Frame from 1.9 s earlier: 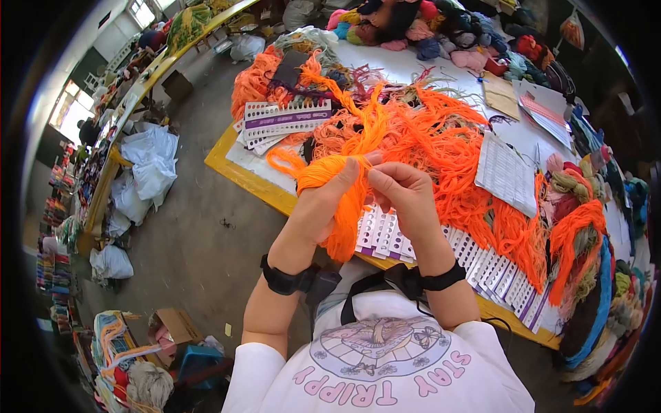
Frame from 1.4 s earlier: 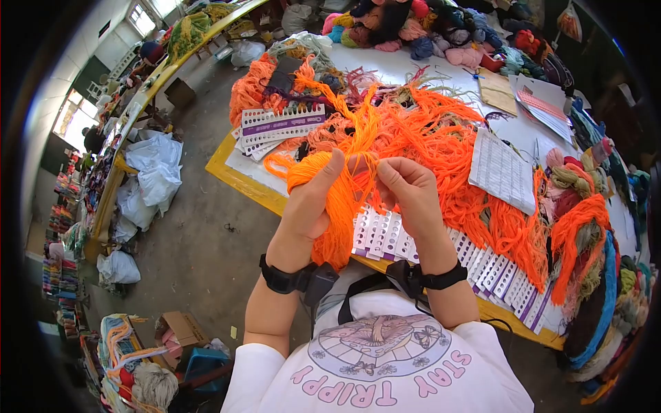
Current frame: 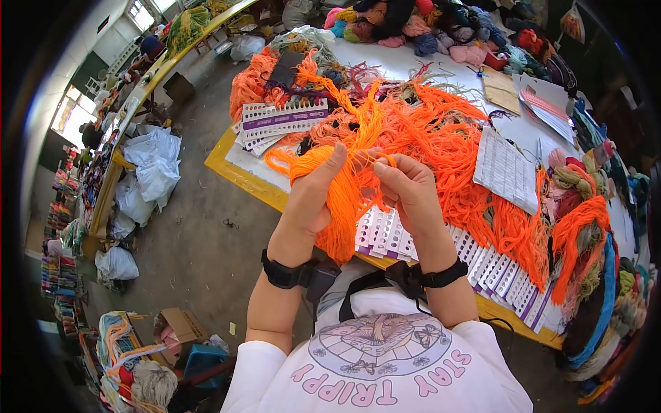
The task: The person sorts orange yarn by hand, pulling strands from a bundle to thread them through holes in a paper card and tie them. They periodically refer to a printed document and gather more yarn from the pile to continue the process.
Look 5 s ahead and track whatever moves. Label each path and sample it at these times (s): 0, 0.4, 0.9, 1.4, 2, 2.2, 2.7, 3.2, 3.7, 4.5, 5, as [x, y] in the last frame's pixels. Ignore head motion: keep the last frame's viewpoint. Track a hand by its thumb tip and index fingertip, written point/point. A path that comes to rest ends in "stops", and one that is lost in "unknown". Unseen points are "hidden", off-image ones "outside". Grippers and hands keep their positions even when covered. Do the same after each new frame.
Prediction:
orange yarn bundle: [333, 192] [335, 193] [336, 194] [333, 194] [326, 189] [311, 189] [266, 241] [244, 236] [342, 213] [341, 212] [323, 212]
small bunch of orange strands: hidden hidden hidden hidden [365, 159] [355, 165] [454, 204] [484, 215] [389, 206] [384, 207] [370, 211]
left hand: [334, 141]/[364, 148] [342, 146]/[369, 151] [335, 140]/[365, 148] [333, 147]/[362, 152] [353, 175]/[355, 170] [326, 165]/[335, 163] [187, 234]/[193, 224] [286, 206]/[292, 215] [378, 208]/[380, 207] [373, 209]/[376, 215] [349, 203]/[347, 203]
right hand: [381, 165]/[372, 166] [366, 170]/[363, 169] [365, 173]/[361, 167] [373, 167]/[368, 166] [365, 168]/[357, 161] [357, 180]/[356, 174] [517, 189]/[505, 181] [447, 185]/[430, 192] [384, 208]/[382, 207] [384, 210]/[386, 209] [389, 208]/[386, 207]

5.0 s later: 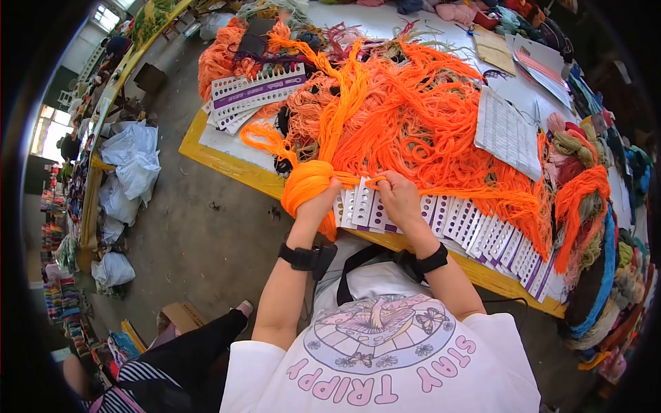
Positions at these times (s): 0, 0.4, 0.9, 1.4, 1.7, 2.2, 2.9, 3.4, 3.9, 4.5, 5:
orange yarn bundle: [310, 188] [311, 187] [297, 174] [313, 178] [313, 178] [254, 186] [316, 170] [330, 174] [327, 171] stops
small bunch of orange strands: [362, 183] [360, 180] [353, 175] [356, 180] [358, 180] [326, 175] hidden hidden hidden hidden hidden
left hand: [337, 176]/[335, 176] [343, 173]/[346, 178] [311, 148]/[316, 153] [350, 181]/[348, 175] [351, 183]/[350, 176] [245, 143]/[264, 137] [319, 105]/[357, 109] [337, 103]/[382, 112] [333, 106]/[357, 107] [330, 102]/[356, 113] [328, 99]/[369, 115]
right hand: [384, 179]/[379, 178] [383, 180]/[378, 178] [381, 176]/[378, 171] [369, 186]/[371, 180] [371, 185]/[373, 179] [359, 180]/[362, 172] [394, 127]/[381, 125] [386, 138]/[371, 137] [390, 132]/[381, 134] [386, 148]/[367, 137] [367, 136]/[356, 135]

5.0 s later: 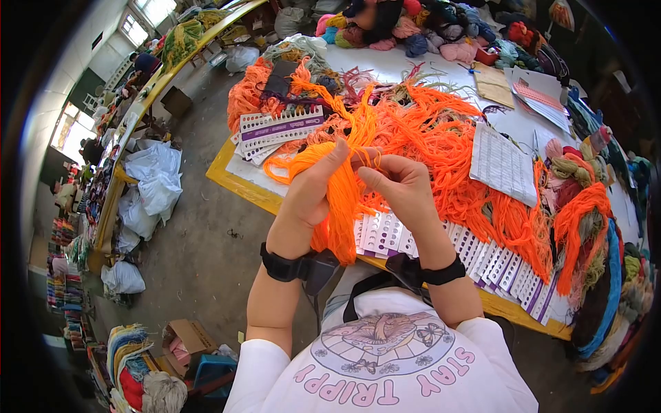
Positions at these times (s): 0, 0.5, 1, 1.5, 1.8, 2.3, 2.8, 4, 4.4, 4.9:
orange yarn bundle: [334, 192] [337, 194] [334, 195] [337, 195] [337, 194] [338, 197] [331, 196] [330, 207] stops
small bunch of orange strands: hidden hidden hidden [383, 166] [385, 159] [386, 171] [378, 165] [400, 217] [396, 214] [397, 212]
left hand: [337, 139]/[369, 151] [340, 143]/[377, 152] [329, 137]/[371, 147] [339, 142]/[380, 154] [335, 139]/[367, 147] [341, 144]/[377, 153] [352, 162]/[362, 159] [394, 215]/[394, 215] [384, 215]/[384, 215] [380, 213]/[384, 221]
right hand: [367, 167]/[360, 168] [364, 174]/[361, 178] [386, 161]/[378, 167] [368, 173]/[361, 174] [387, 169]/[378, 171] [368, 179]/[364, 179] [372, 175]/[366, 172] [406, 208]/[390, 212] [396, 217]/[397, 216] [398, 216]/[399, 214]

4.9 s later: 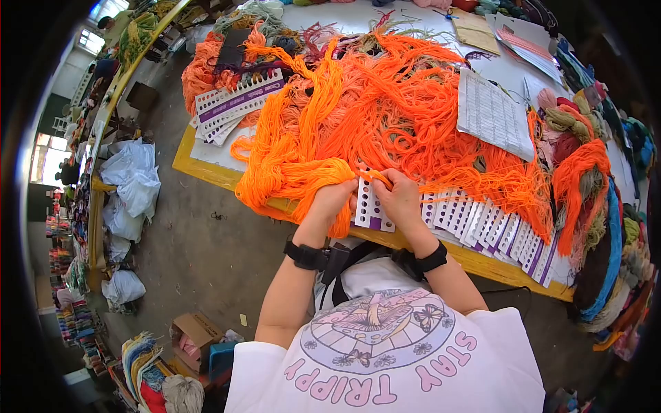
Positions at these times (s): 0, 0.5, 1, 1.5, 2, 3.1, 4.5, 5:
orange yarn bundle: [305, 181] [305, 182] [300, 179] [282, 180] [298, 173] [299, 181] [319, 172] [312, 175]
small bunch of orange strands: [376, 177] [369, 181] [360, 179] [345, 173] [356, 179] hidden hidden hidden
left hand: [357, 180]/[362, 188] [355, 178]/[351, 181] [341, 175]/[352, 179] [292, 142]/[293, 150] [350, 183]/[350, 173] [306, 122]/[348, 125] [337, 123]/[370, 116] [303, 118]/[344, 119]
right hand: [377, 181]/[379, 178] [383, 181]/[378, 180] [379, 182]/[378, 180] [378, 177]/[377, 170] [367, 186]/[370, 181] [357, 149]/[351, 147] [360, 140]/[355, 141] [379, 128]/[370, 128]

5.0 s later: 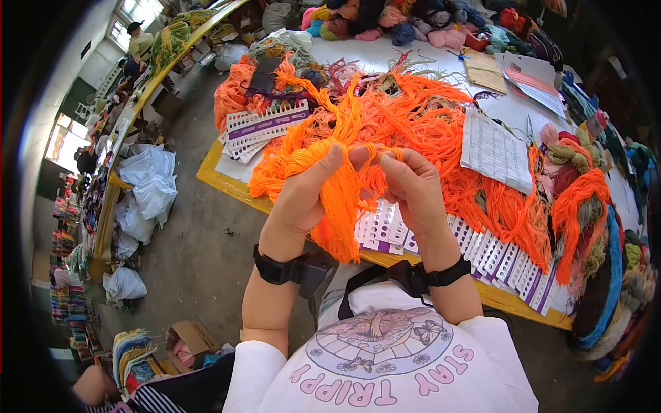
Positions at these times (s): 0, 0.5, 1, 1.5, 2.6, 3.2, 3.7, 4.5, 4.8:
orange yarn bundle: [333, 192] [334, 192] [331, 194] [326, 188] [270, 220] [309, 219] [334, 212] stops
small bunch of orange strands: [393, 154] [384, 161] [382, 158] [374, 162] [449, 209] [396, 206] stops
left hand: [331, 145]/[362, 149] [327, 139]/[366, 151] [346, 156]/[356, 150] [346, 161]/[349, 148] [185, 215]/[186, 207] [383, 201]/[387, 204] [384, 203]/[383, 202] [386, 204]/[386, 216] [387, 204]/[388, 214]
right hand: [389, 158]/[382, 159] [371, 169]/[365, 168] [377, 167]/[366, 168] [364, 170]/[360, 168] [538, 182]/[539, 187] [412, 194]/[392, 200] [399, 204]/[399, 204] [398, 204]/[402, 204] [400, 206]/[402, 208]

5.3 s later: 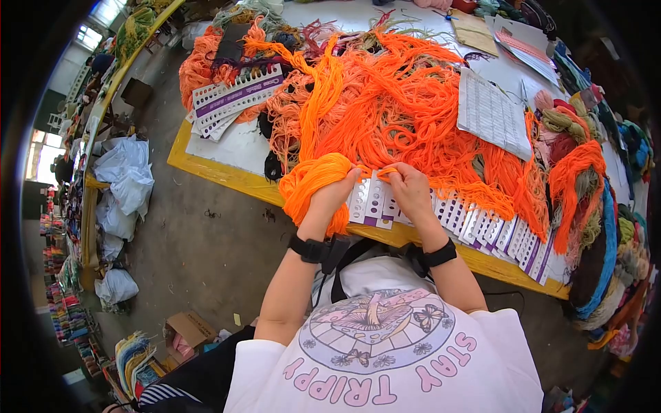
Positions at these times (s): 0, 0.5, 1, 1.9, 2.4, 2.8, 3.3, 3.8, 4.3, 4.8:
orange yarn bundle: [312, 184] [329, 184] [287, 175] [229, 209] [276, 252] [325, 238] [323, 238] [333, 239] [335, 241] [130, 134]
small bunch of orange strands: [374, 172] [381, 182] [355, 172] [313, 175] hidden hidden hidden hidden hidden hidden
white and purple holed card: [370, 200] [377, 209] [368, 200] [351, 204] [326, 199] [347, 199] [349, 200] [355, 200] [361, 197] [357, 205]
long light-orange yarn strands: [321, 99] [321, 99] [321, 99] [321, 99] [304, 133] [319, 132] [329, 103] [325, 109] stops
left hand: [358, 170]/[358, 172] [385, 195]/[383, 192] [332, 157]/[327, 147] [226, 175]/[222, 169] [324, 233]/[329, 223] [358, 232]/[362, 215] [361, 235]/[368, 217] stops
right hand: [393, 172]/[388, 170] [387, 172]/[384, 165] [382, 172]/[383, 169] [360, 182]/[350, 162] [297, 107]/[300, 109] [312, 137]/[309, 124] [317, 49]/[324, 37] [377, 143]/[379, 134] [414, 166]/[412, 152] [412, 171]/[406, 165]

